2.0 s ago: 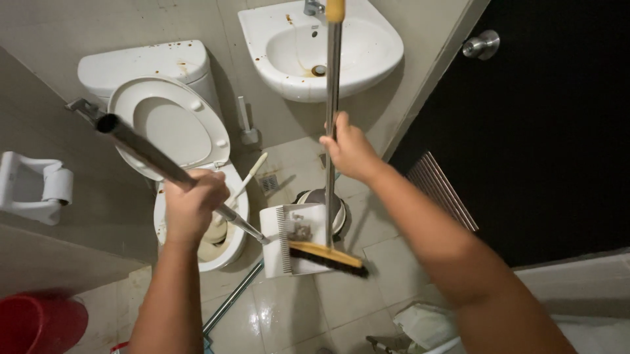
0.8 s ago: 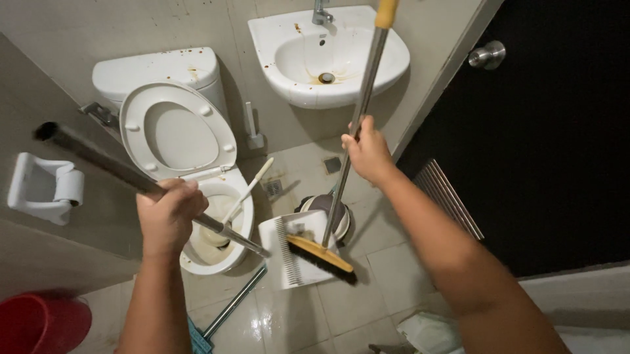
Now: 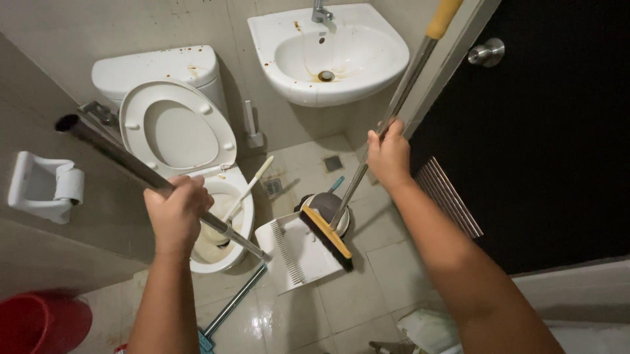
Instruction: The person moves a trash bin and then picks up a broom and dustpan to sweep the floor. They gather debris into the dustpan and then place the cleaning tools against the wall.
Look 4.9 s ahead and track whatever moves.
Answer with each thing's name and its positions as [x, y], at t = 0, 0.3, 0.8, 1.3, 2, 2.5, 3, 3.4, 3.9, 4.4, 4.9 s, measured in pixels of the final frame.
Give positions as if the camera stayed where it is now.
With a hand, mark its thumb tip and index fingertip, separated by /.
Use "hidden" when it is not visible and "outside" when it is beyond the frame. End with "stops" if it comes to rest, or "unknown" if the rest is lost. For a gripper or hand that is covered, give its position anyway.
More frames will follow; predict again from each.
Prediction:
broom with yellow grip and head: [374, 148] [371, 147] [377, 147] [371, 144] [378, 147] [378, 147] [386, 133] [357, 154] [350, 161] [352, 169] [352, 178]
white long-handled dustpan: [293, 250] [293, 248] [294, 246] [288, 242] [299, 246] [301, 261] [311, 254] [304, 250] [294, 246] [301, 253] [305, 252]
left hand: [196, 179]/[190, 198] [191, 185]/[180, 205] [187, 179]/[173, 199] [198, 183]/[201, 202] [227, 192]/[225, 212] [249, 185]/[253, 197] [260, 168]/[262, 183] [268, 149]/[266, 164] [262, 146]/[261, 161] [271, 140]/[271, 153] [273, 140]/[273, 151]
right hand: [371, 132]/[386, 123] [368, 130]/[378, 122] [375, 131]/[387, 125] [368, 129]/[378, 123] [375, 138]/[383, 128] [364, 159]/[371, 150] [369, 160]/[375, 150] [354, 182]/[356, 171] [338, 184]/[343, 176] [336, 199]/[342, 193] [339, 197]/[347, 189]

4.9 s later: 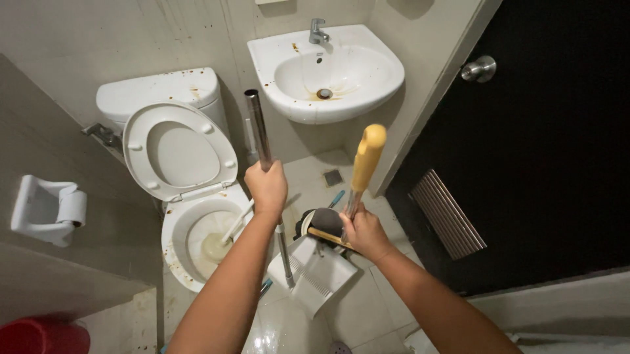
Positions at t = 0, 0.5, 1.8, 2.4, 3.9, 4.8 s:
broom with yellow grip and head: [354, 197] [350, 192] [352, 195] [343, 186] [348, 203] [382, 180]
white long-handled dustpan: [310, 272] [305, 277] [304, 276] [302, 270] [288, 279] [277, 285]
left hand: [275, 162]/[276, 172] [282, 149]/[282, 161] [283, 157]/[283, 171] [277, 153]/[278, 167] [269, 164]/[268, 177] [249, 172]/[246, 187]
right hand: [342, 215]/[349, 207] [339, 216]/[345, 208] [341, 213]/[348, 207] [336, 207]/[343, 202] [336, 218]/[345, 214] [356, 205]/[368, 199]

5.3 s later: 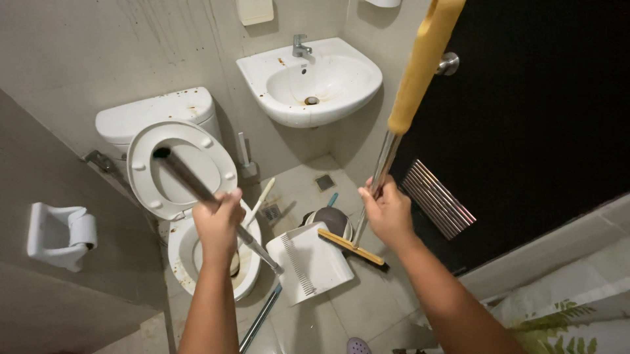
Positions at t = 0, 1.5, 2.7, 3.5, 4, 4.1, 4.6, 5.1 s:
broom with yellow grip and head: [385, 162] [373, 167] [300, 231] outside outside outside outside outside
white long-handled dustpan: [303, 263] [350, 262] outside outside outside outside outside outside
left hand: [236, 193]/[226, 213] [239, 247]/[243, 273] outside outside outside outside unknown
right hand: [363, 189]/[371, 183] [363, 200]/[368, 192] [296, 274]/[299, 263] outside outside outside outside outside

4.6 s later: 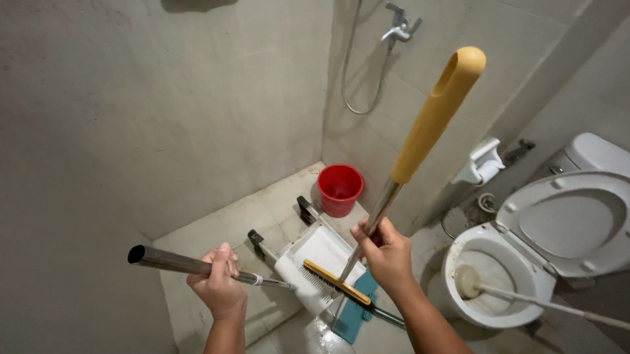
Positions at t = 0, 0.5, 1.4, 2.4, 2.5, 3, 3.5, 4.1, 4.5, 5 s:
broom with yellow grip and head: [386, 200] [353, 183] [302, 165] [261, 163] [249, 164] [196, 184] [171, 193] [152, 198] [142, 214] [140, 220]
white long-handled dustpan: [313, 269] [286, 272] [216, 273] [209, 278] [199, 278] [187, 247] [177, 247] [167, 249] [171, 251] [182, 250]
left hand: [225, 247]/[226, 274] [173, 218]/[172, 237] [129, 198]/[121, 217] [131, 196]/[128, 204] [124, 193]/[122, 203] [109, 187]/[109, 194] [92, 188]/[96, 194] [87, 184]/[56, 176] [93, 182]/[50, 183] [91, 193]/[51, 192]
right hand: [354, 229]/[360, 227] [295, 210]/[300, 207] [228, 176]/[231, 173] [187, 164]/[189, 157] [177, 165]/[179, 157] [139, 175]/[140, 170] [125, 182]/[130, 180] [94, 172]/[98, 168] [98, 190]/[97, 169] [105, 185]/[89, 162]

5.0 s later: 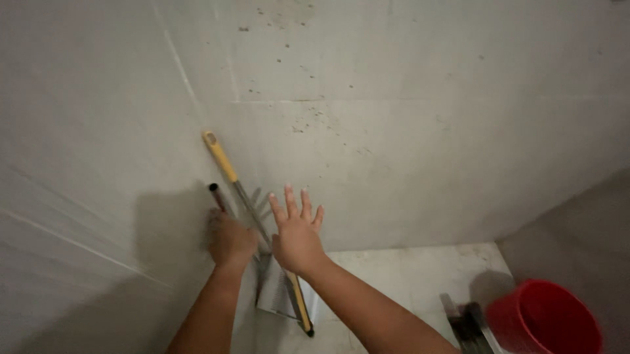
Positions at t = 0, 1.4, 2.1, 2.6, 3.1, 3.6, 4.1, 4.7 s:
left hand: [253, 231]/[211, 210] outside unknown
right hand: [280, 239]/[273, 196] outside unknown

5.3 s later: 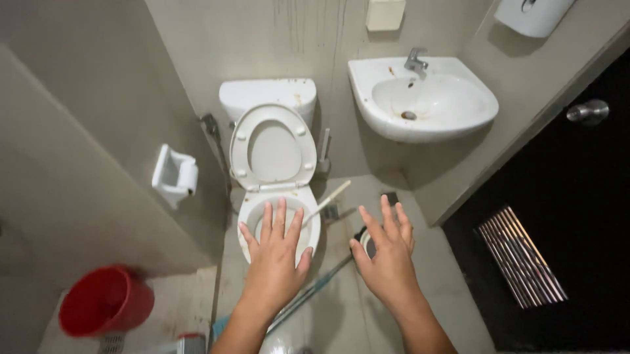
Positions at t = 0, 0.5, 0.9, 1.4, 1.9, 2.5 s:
left hand: [307, 253]/[301, 207] [318, 210]/[311, 172] [343, 201]/[334, 160] [348, 192]/[331, 158] [243, 275]/[205, 252] outside
right hand: [353, 244]/[361, 209] [356, 203]/[364, 172] [383, 184]/[387, 153] [372, 183]/[372, 150] [291, 240]/[279, 204] [174, 343]/[148, 310]

